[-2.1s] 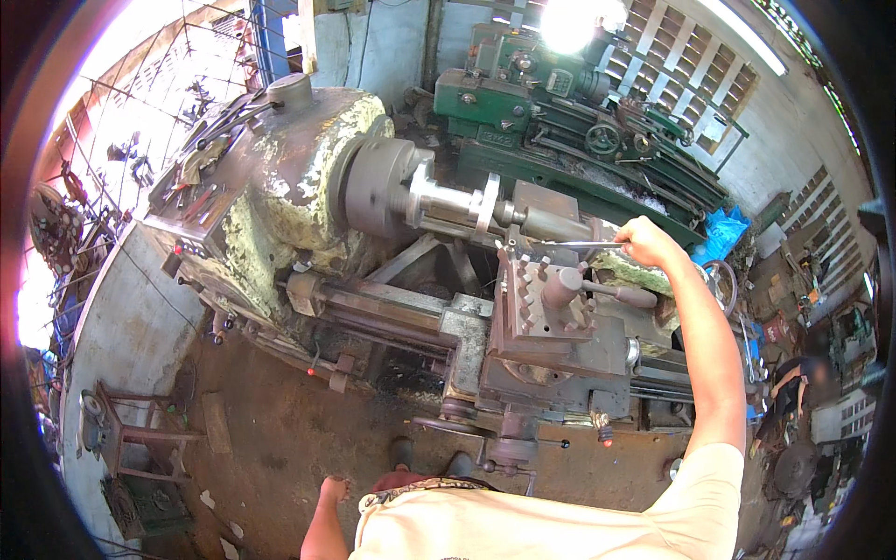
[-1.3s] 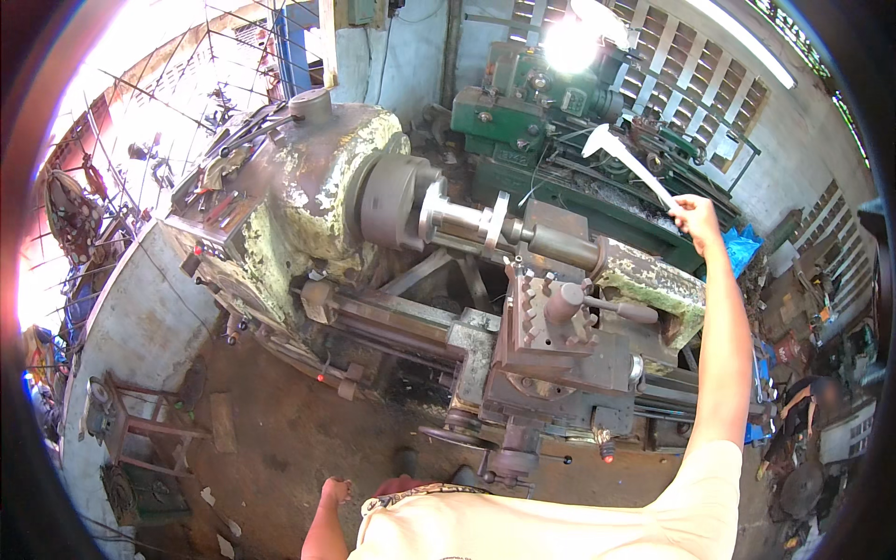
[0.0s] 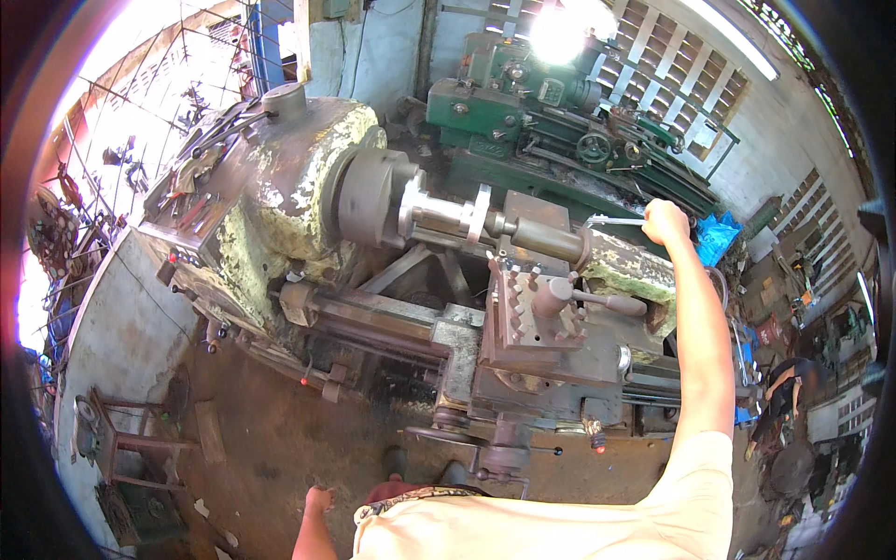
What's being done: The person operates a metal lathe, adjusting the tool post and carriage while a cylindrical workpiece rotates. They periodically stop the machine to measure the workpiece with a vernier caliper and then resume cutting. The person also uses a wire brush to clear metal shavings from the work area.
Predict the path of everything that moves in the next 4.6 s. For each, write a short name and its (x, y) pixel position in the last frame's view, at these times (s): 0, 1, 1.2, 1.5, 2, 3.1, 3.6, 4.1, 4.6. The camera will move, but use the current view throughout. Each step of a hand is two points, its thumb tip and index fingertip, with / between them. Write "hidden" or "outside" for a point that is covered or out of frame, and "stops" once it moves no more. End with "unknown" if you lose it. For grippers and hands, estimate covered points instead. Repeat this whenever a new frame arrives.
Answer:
steel vernier caliper: (616, 221) (616, 208) (603, 267) (577, 262) (575, 248) (632, 223) (629, 192) (639, 206) (645, 207)
left hand: (336, 490)/(333, 494) (328, 489)/(329, 494) (328, 470)/(326, 472) (332, 470)/(330, 473) (334, 483)/(334, 485) (319, 483)/(322, 484) outside (304, 509)/(309, 509) (305, 509)/(312, 511)
right hand: (650, 226)/(649, 221) (667, 202)/(669, 203) (639, 255)/(646, 250) (595, 251)/(598, 250) (635, 250)/(630, 245) (660, 227)/(660, 226) (635, 204)/(635, 205) (664, 220)/(663, 222) (671, 228)/(671, 227)

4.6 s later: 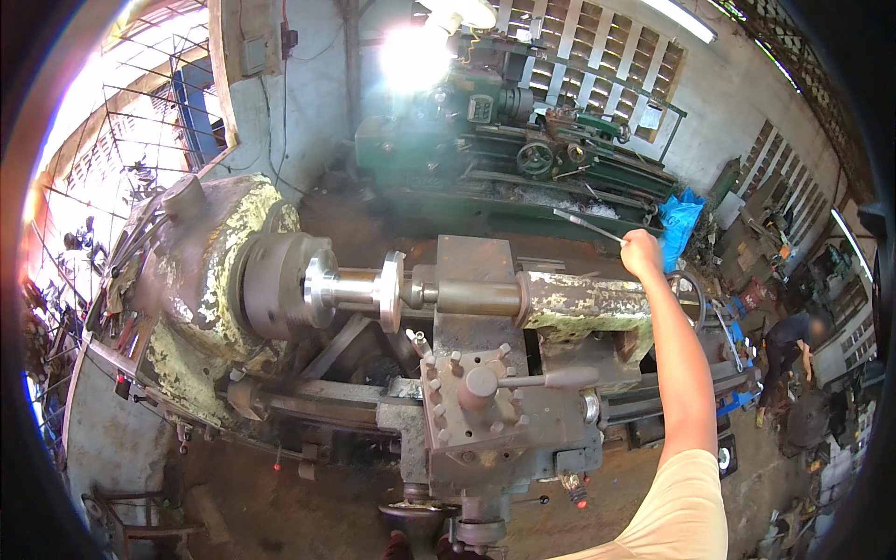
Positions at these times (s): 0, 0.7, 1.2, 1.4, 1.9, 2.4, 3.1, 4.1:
steel vernier caliper: (591, 227) (566, 423) (548, 436) stops
left hand: outside (430, 529)/(430, 522) (448, 518)/(454, 521) (403, 520)/(410, 525) (427, 514)/(427, 519) (463, 516)/(466, 525) (391, 499)/(399, 503) (387, 500)/(394, 506)
right hand: (626, 243)/(626, 241) (572, 468)/(578, 457) (574, 488)/(594, 475) (578, 528)/(593, 522) (470, 544)/(503, 529) (460, 538)/(497, 524) (458, 537)/(491, 517) (482, 539)/(484, 513)

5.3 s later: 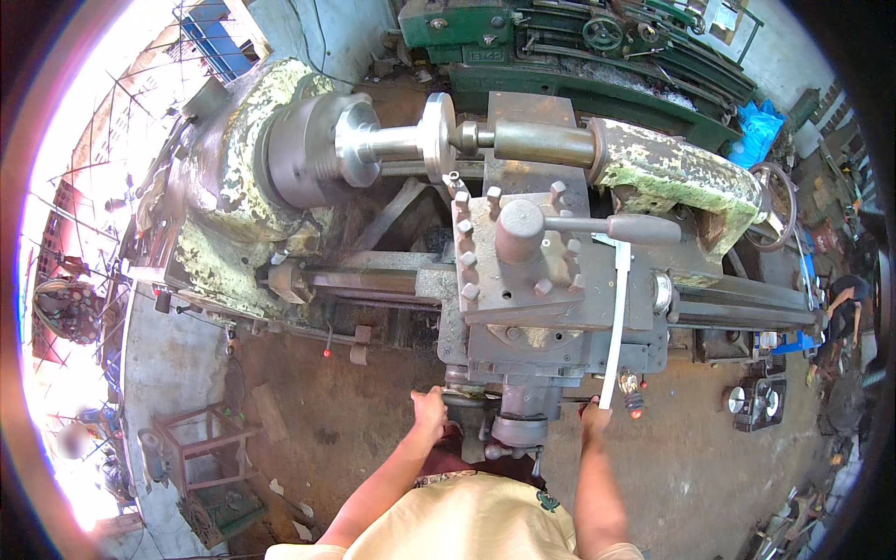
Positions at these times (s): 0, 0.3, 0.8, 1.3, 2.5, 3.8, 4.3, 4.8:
left hand: (439, 388)/(430, 393) (434, 388)/(432, 401) (428, 379)/(430, 386) (417, 470)/(410, 470) unknown
right hand: (592, 397)/(591, 402) (584, 395)/(579, 399) (602, 389)/(599, 391) (637, 358)/(641, 360) (631, 338)/(641, 336) (629, 340)/(641, 341) stops

